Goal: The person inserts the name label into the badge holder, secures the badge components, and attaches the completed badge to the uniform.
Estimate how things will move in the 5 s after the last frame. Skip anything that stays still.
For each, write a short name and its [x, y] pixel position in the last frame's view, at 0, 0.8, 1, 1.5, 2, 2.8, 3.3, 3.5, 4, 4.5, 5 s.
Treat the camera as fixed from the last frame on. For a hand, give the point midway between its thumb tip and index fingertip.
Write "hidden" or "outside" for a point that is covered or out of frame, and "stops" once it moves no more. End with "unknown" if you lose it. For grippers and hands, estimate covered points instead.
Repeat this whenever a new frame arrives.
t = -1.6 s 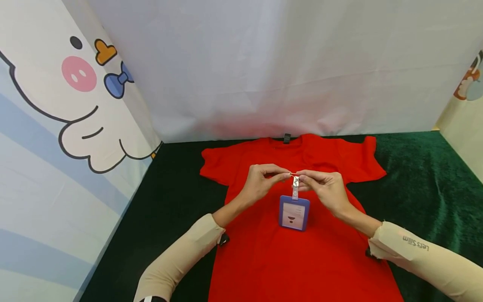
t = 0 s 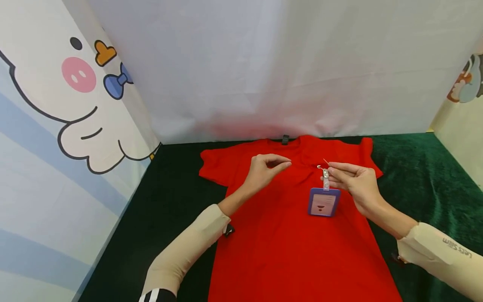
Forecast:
left hand: [285, 162] [304, 169] [303, 170] [300, 167] stops
right hand: [320, 165] [322, 161] [322, 161] [321, 162] [319, 164] [310, 169] [307, 169] stops

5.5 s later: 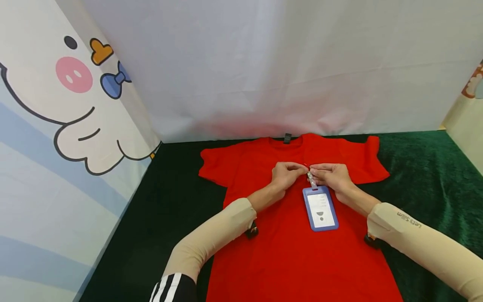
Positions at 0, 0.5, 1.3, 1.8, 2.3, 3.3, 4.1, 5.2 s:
blue badge holder with pin clip: [320, 206] [319, 205] [314, 202] [311, 201] [307, 201] [303, 200] [296, 199] [294, 201]

